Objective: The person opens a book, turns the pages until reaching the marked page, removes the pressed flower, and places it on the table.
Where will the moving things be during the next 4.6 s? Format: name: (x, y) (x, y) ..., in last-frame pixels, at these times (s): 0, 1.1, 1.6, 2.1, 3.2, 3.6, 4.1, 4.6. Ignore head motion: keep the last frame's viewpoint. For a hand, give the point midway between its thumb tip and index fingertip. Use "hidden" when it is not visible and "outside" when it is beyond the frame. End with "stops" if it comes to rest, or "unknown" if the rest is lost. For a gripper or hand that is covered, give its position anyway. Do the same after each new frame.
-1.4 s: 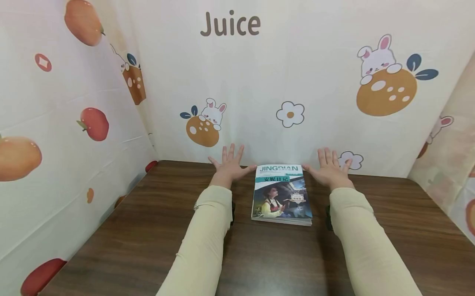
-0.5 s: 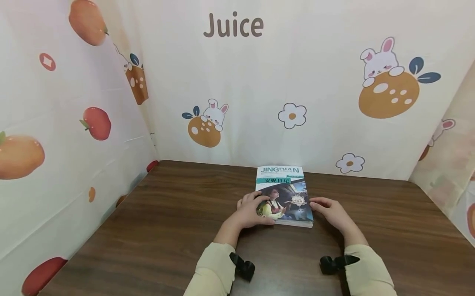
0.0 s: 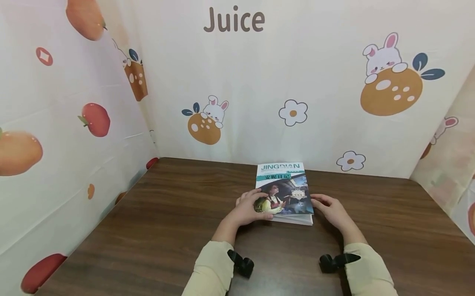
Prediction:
paperback book with teal illustrated cover: (284, 192) (264, 189) stops
left hand: (271, 207) (213, 185) (212, 198) (228, 193) (286, 214) (282, 210) (272, 193) (236, 176)

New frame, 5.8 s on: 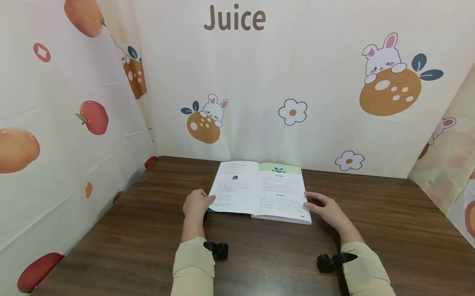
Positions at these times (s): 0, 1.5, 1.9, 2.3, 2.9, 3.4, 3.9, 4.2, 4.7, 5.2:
left hand: (210, 201) (282, 211) (284, 213) (282, 211) (276, 203) (261, 182) (239, 174) (221, 176) (210, 195) (211, 196)

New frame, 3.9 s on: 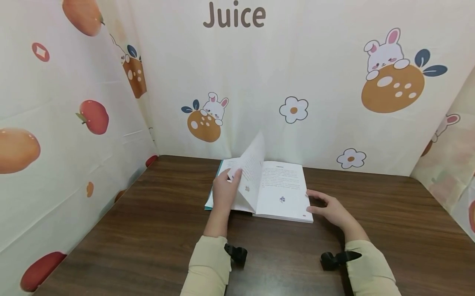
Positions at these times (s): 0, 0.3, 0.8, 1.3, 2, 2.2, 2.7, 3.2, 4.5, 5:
left hand: (240, 172) (222, 175) (211, 194) (212, 195) (261, 198) (265, 201) (267, 202) (275, 203) (280, 202) (281, 198)

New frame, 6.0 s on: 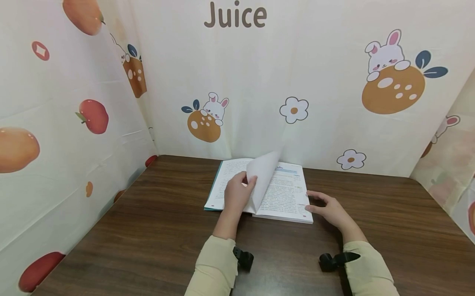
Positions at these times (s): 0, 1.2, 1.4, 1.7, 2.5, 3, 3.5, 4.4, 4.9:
left hand: (254, 179) (211, 204) (212, 200) (239, 186) (264, 203) (269, 205) (274, 206) (288, 205) (283, 191)

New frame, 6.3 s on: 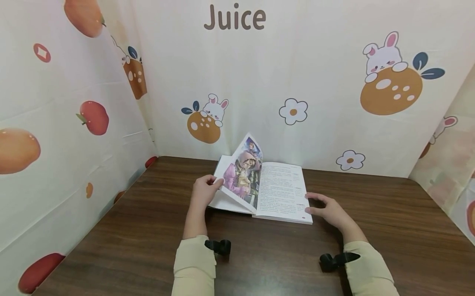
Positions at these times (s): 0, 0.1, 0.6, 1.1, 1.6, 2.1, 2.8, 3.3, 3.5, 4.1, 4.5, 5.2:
left hand: (220, 182) (217, 185) (212, 196) (209, 203) (211, 206) (210, 207) (232, 188) (264, 195) (280, 203) (285, 213) (281, 206) (268, 185)

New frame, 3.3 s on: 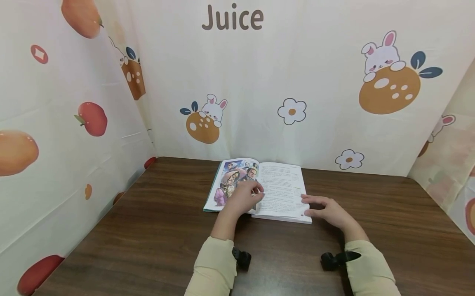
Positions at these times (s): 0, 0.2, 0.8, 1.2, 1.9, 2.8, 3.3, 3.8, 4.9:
left hand: (264, 195) (279, 203) (284, 212) (280, 206) (267, 185) (231, 172) (220, 179) (212, 189) (213, 201)
right hand: (304, 209) (303, 207) (305, 199) (308, 196) (306, 201) stops

